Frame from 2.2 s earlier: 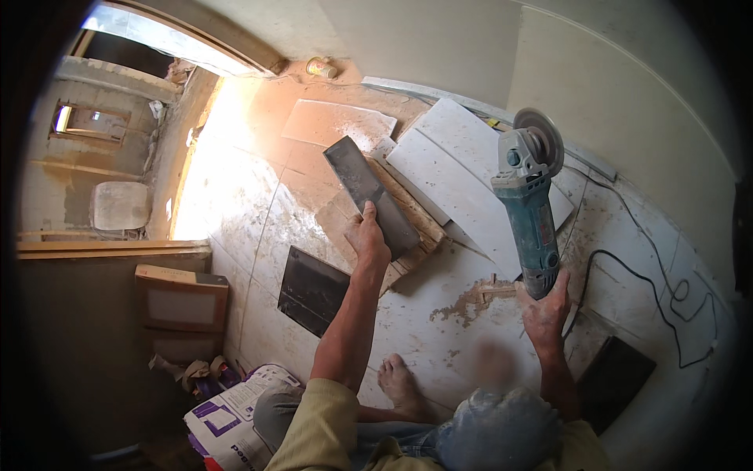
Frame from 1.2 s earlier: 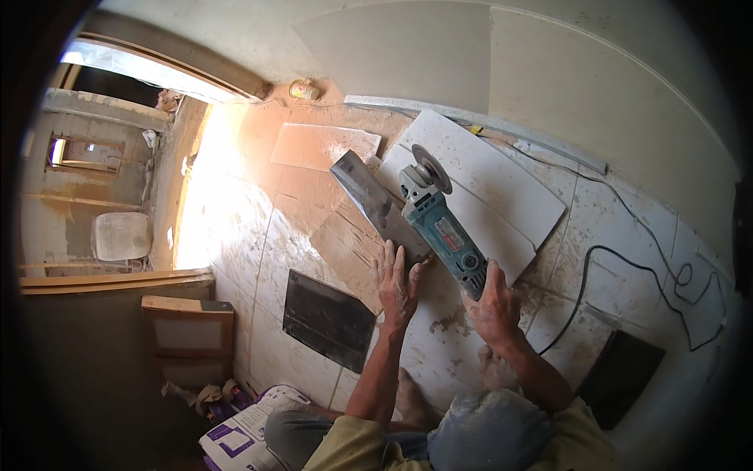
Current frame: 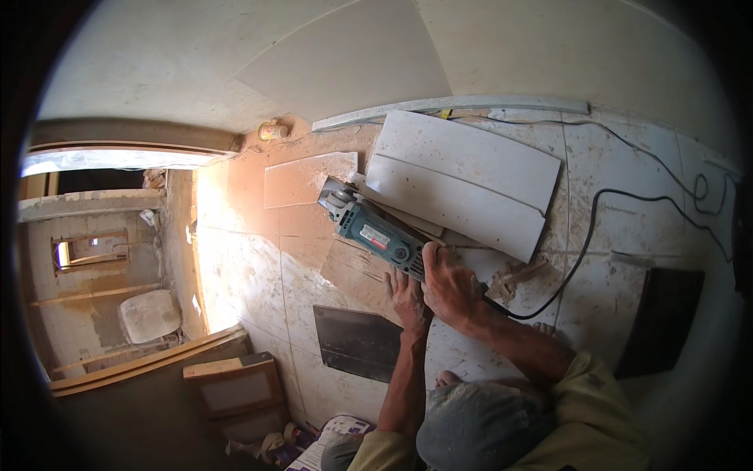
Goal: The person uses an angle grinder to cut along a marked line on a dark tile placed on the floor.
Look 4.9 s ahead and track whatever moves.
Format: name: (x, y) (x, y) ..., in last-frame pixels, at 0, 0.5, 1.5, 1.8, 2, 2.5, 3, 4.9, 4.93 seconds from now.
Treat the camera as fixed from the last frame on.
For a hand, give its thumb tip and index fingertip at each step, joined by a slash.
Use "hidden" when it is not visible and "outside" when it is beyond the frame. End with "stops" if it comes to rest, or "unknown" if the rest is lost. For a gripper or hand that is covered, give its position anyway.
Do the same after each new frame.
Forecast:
teal angle grinder: (371, 232) (372, 231) (371, 225) (370, 225) (369, 224) (358, 221) (337, 206) (348, 201) (351, 201)
right hand: (431, 273)/(435, 249) (429, 276)/(435, 253) (427, 275)/(432, 253) (427, 271)/(429, 250) (427, 270)/(429, 248) (414, 268)/(417, 245) (398, 264)/(397, 226) (404, 256)/(406, 227) (408, 255)/(411, 225)

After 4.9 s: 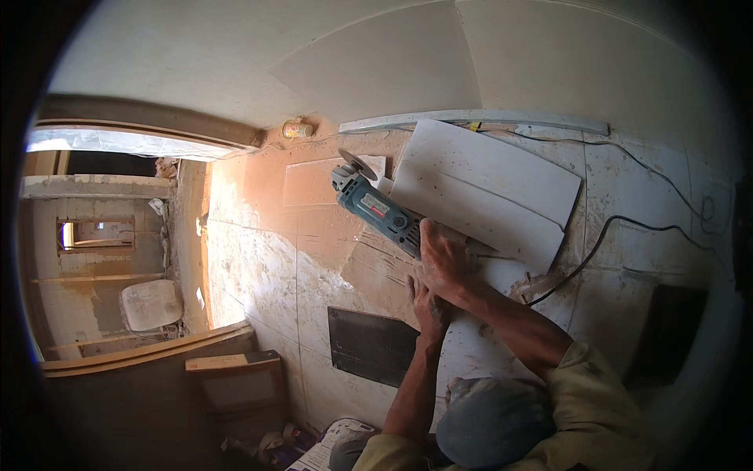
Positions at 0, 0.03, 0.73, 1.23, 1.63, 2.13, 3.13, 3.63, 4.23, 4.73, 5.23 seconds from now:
teal angle grinder: (373, 204) (376, 204) (395, 207) (372, 214) (374, 218) (380, 221) (398, 232) (414, 245) (428, 253) (485, 250) (556, 224)
narrow dark tile strip: hidden hidden (393, 232) hidden hidden hidden (384, 232) (388, 235) (391, 233) (396, 231) (375, 215)
left hand: (446, 287)/(439, 271) (446, 285)/(439, 269) (445, 280)/(428, 264) (441, 292)/(426, 274) (438, 293)/(425, 276) (439, 291)/(426, 272) (435, 286)/(424, 267) (438, 277)/(431, 265) (433, 282)/(426, 266) (381, 218)/(344, 225) (312, 212)/(313, 213)
right hand: (424, 262)/(428, 233) (428, 262)/(434, 232) (442, 264)/(452, 232) (418, 267)/(426, 240) (418, 269)/(428, 241) (421, 276)/(435, 252) (444, 288)/(454, 263) (458, 301)/(468, 280) (471, 315)/(484, 287) (518, 318)/(535, 282) (575, 303)/(592, 266)

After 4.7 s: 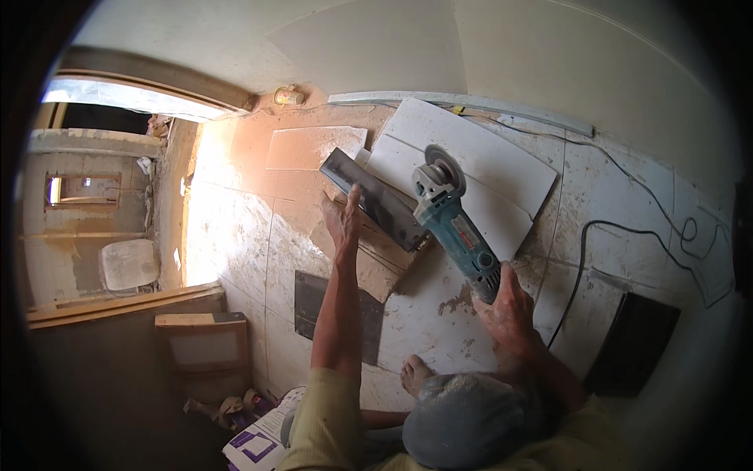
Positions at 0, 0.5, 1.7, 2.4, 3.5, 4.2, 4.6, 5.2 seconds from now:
teal angle grinder: (456, 226) (533, 213) (507, 173) (512, 182) (510, 199) (513, 188) (542, 180) (512, 177)
narrow dark tile strip: (374, 200) (352, 183) (300, 194) (292, 205) stops
large dark tile with marked line: (339, 316) (339, 316) (339, 316) (339, 316) (344, 351) (278, 253) (366, 203) (374, 199)
left hand: (361, 186)/(325, 190) (296, 175)/(297, 176) (292, 234)/(299, 237) (308, 251)/(305, 254) (332, 344)/(329, 334) (250, 273)/(254, 270) (335, 223)/(338, 224) (358, 234)/(336, 238)
right hand: (483, 298)/(504, 265) (544, 294)/(565, 259) (511, 264)/(537, 230) (525, 263)/(543, 231) (516, 277)/(537, 245) (518, 269)/(537, 240) (545, 265)/(566, 237) (530, 258)/(551, 225)

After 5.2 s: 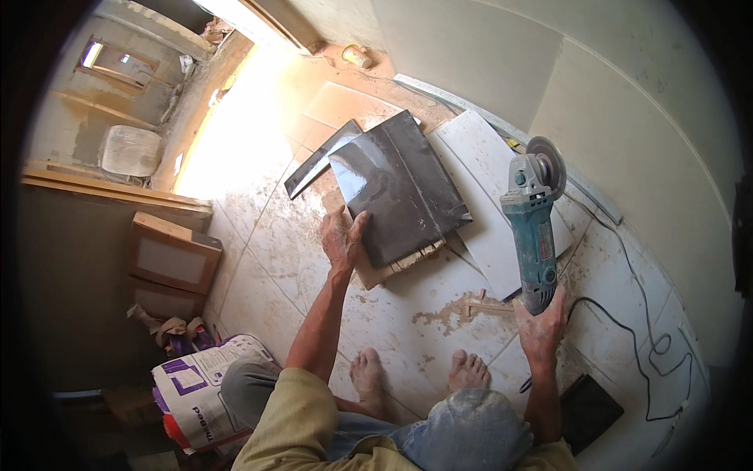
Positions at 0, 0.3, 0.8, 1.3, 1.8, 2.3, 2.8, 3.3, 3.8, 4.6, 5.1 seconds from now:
teal angle grinder: (533, 226) (498, 208) (397, 167) (369, 151) (371, 148) (371, 148) (370, 148) (371, 146) (371, 145) (374, 151) (376, 153)
left hand: (367, 214)/(343, 209) (380, 222)/(355, 209) (386, 235)/(369, 213) (392, 239)/(375, 212) (393, 239)/(375, 212) unknown
right hand: (517, 305)/(548, 283) (493, 287)/(525, 260) (410, 235)/(438, 209) (388, 210)/(408, 190) (390, 206)/(407, 189) (391, 206)/(410, 188) (388, 205)/(407, 190) (389, 206)/(409, 187) (385, 207)/(409, 186) (390, 210)/(411, 192) (390, 214)/(413, 196)

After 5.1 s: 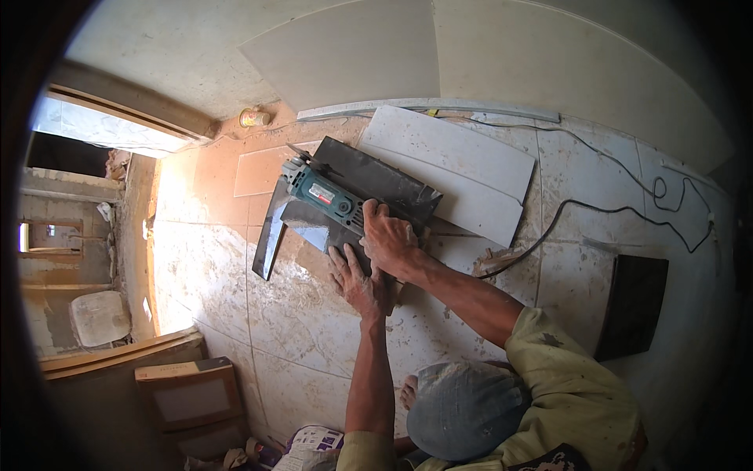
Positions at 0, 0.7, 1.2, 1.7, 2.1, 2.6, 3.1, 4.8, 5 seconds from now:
right hand: (366, 237)/(377, 209) (370, 241)/(381, 216) (371, 236)/(379, 212) (374, 233)/(380, 209) (368, 231)/(377, 207) (367, 231)/(375, 212) (370, 232)/(376, 213) (380, 242)/(388, 218) (381, 242)/(389, 219)

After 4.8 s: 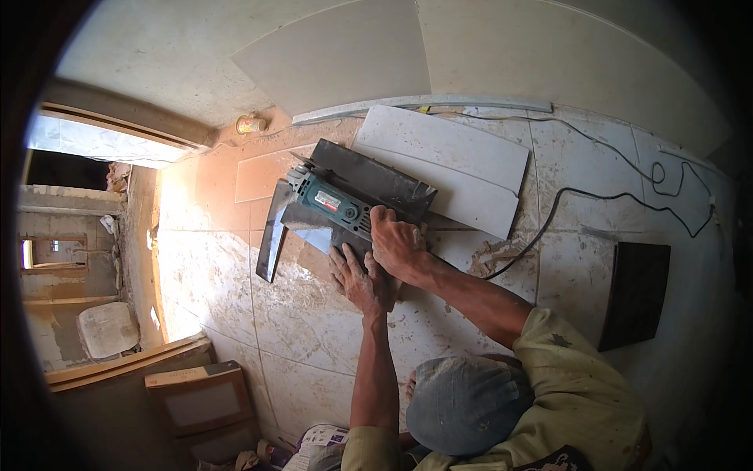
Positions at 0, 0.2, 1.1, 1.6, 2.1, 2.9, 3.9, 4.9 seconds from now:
teal angle grinder: (326, 198) (329, 199) (333, 201) (333, 201) (346, 219) (346, 245) (401, 169) (332, 203)
large dark tile with marked line: (356, 207) (358, 207) (356, 208) (355, 208) (358, 205) (358, 205) (345, 220) (356, 207)
right hand: (378, 240)/(385, 215) (379, 240)/(386, 217) (382, 246)/(390, 222) (381, 249)/(391, 221) (405, 263)/(412, 240) (427, 280)/(434, 255) (443, 240)/(463, 217) (381, 251)/(399, 229)

